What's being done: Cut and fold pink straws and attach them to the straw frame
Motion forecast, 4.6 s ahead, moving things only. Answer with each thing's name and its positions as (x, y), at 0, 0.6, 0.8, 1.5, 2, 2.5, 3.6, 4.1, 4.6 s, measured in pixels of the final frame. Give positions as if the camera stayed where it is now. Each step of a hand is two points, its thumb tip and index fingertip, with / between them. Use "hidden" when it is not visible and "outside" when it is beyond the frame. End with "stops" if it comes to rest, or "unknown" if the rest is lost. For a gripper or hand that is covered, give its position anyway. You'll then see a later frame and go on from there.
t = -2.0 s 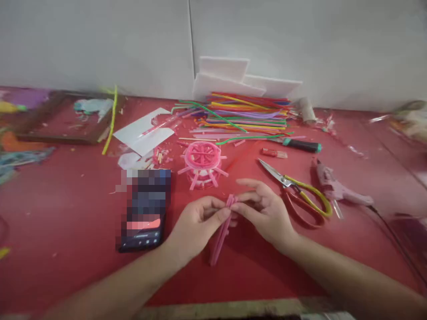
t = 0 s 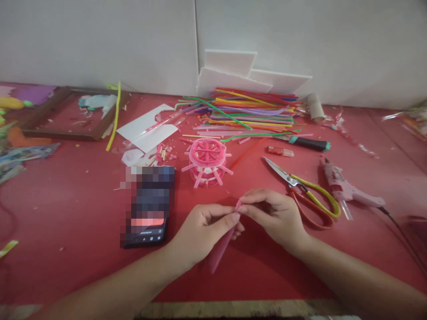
bunch of short pink straws: (226, 236) (233, 223) (233, 223) (234, 216) (234, 212) (228, 224) (230, 225) (256, 212) (258, 211)
left hand: (243, 213)/(245, 227) (242, 216)/(240, 218) (240, 217)/(239, 222) (237, 215)/(235, 223) (238, 212)/(234, 222) (242, 209)/(236, 218) (241, 213)/(236, 221) (224, 204)/(227, 191) (216, 165)/(200, 125)
right hand: (240, 208)/(241, 203) (242, 205)/(244, 209) (243, 204)/(245, 208) (243, 199)/(247, 203) (243, 198)/(239, 195) (238, 205)/(238, 212) (235, 207)/(238, 217) (251, 192)/(257, 195) (238, 179)/(237, 165)

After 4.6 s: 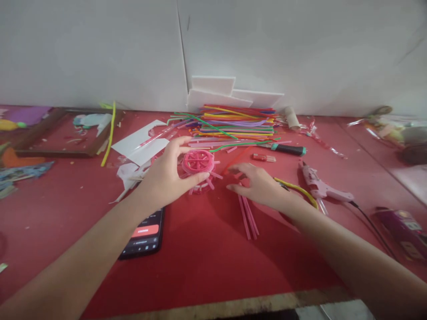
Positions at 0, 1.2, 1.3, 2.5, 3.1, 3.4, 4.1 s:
pink straw wheel frame: (198, 167) (235, 163) (236, 163) (200, 185) (198, 177) (206, 177) (204, 169)
black smartphone: (144, 226) (152, 219) (153, 219) (149, 252) stops
red lighter: (264, 157) (264, 157) (264, 157) (264, 157) (261, 157) (267, 152) (238, 199)
left hand: (206, 174)/(190, 140) (167, 198)/(154, 183) (167, 198)/(156, 183) (185, 187)/(193, 182) (183, 171)/(194, 177) (190, 168)/(197, 172) (185, 164)/(198, 165)
right hand: (229, 186)/(227, 173) (236, 189)/(241, 164) (237, 189)/(242, 164) (217, 201)/(216, 168) (270, 159)/(261, 157) (266, 158)/(264, 156) (235, 195)/(234, 207)

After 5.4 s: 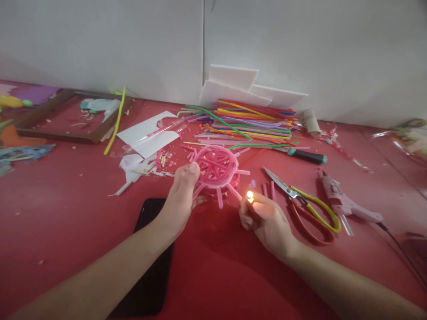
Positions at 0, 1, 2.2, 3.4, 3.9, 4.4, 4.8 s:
pink straw wheel frame: (216, 171) (217, 171) (234, 180) (217, 169) stops
red lighter: (252, 208) (247, 209) (277, 212) (255, 205) (256, 207) (253, 208) (250, 208)
left hand: (191, 164)/(204, 167) (194, 166)/(204, 168) (210, 182)/(221, 173) (205, 169)/(196, 174) (205, 165)/(201, 175) (207, 166)/(206, 176) (208, 167)/(205, 175)
right hand: (249, 205)/(246, 218) (243, 207)/(242, 220) (250, 206)/(254, 219) (257, 206)/(239, 208) (253, 203)/(254, 202) (251, 207)/(253, 207) (250, 207)/(254, 207)

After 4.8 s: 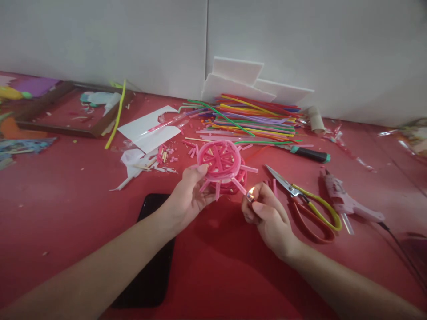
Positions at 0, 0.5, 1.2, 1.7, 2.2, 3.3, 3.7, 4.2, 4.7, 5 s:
pink straw wheel frame: (220, 164) (220, 165) (219, 165) (232, 177) (235, 173) (220, 165) (220, 165) (220, 166) (220, 166) (230, 175)
red lighter: (252, 204) (253, 204) (260, 201) (285, 197) (284, 198) (259, 202) (255, 207) (254, 206) (262, 200) (276, 187)
left hand: (210, 163)/(207, 171) (212, 165)/(207, 173) (209, 163)/(207, 170) (220, 174)/(210, 175) (222, 183)/(207, 163) (206, 161)/(201, 165) (206, 161)/(202, 166) (207, 162)/(202, 167) (206, 161)/(201, 165) (213, 170)/(205, 166)
right hand: (251, 204)/(255, 204) (249, 204)/(253, 204) (261, 197)/(259, 199) (260, 189)/(265, 202) (258, 191)/(262, 203) (256, 196)/(262, 203) (251, 201)/(259, 207) (251, 200)/(258, 206) (266, 195)/(261, 198) (256, 184)/(258, 183)

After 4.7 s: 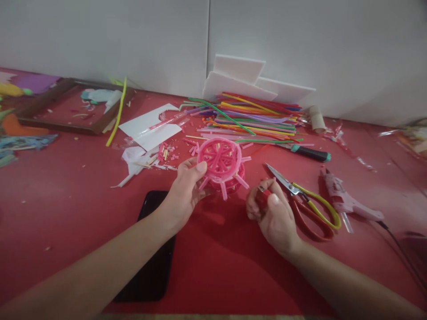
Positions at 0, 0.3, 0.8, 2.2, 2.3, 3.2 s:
pink straw wheel frame: (221, 164) (231, 173) (231, 176) (223, 166) stops
red lighter: (262, 197) (276, 185) (274, 185) (258, 203) (257, 203) (251, 205)
left hand: (207, 159)/(201, 163) (214, 168)/(205, 164) (213, 167)/(207, 163) (199, 155)/(203, 161) (200, 155)/(203, 161) (203, 157)/(202, 162)
right hand: (266, 192)/(261, 196) (257, 182)/(258, 181) (252, 185)/(260, 191) (254, 199)/(249, 208) (254, 199)/(248, 209) (249, 202)/(245, 211)

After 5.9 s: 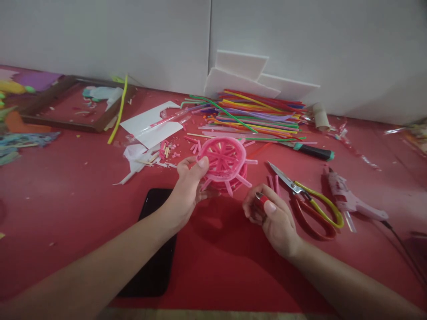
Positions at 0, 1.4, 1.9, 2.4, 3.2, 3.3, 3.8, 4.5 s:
pink straw wheel frame: hidden hidden (231, 174) (239, 173) (229, 162) stops
red lighter: (262, 201) (259, 205) (268, 184) (274, 183) (260, 202) (261, 201) (257, 204) (256, 204)
right hand: (261, 200)/(249, 207) (259, 195)/(254, 201) (249, 185)/(259, 197) (253, 184)/(262, 194) (257, 197)/(253, 205) (257, 197)/(253, 204) (255, 202)/(252, 206) (253, 202)/(251, 208)

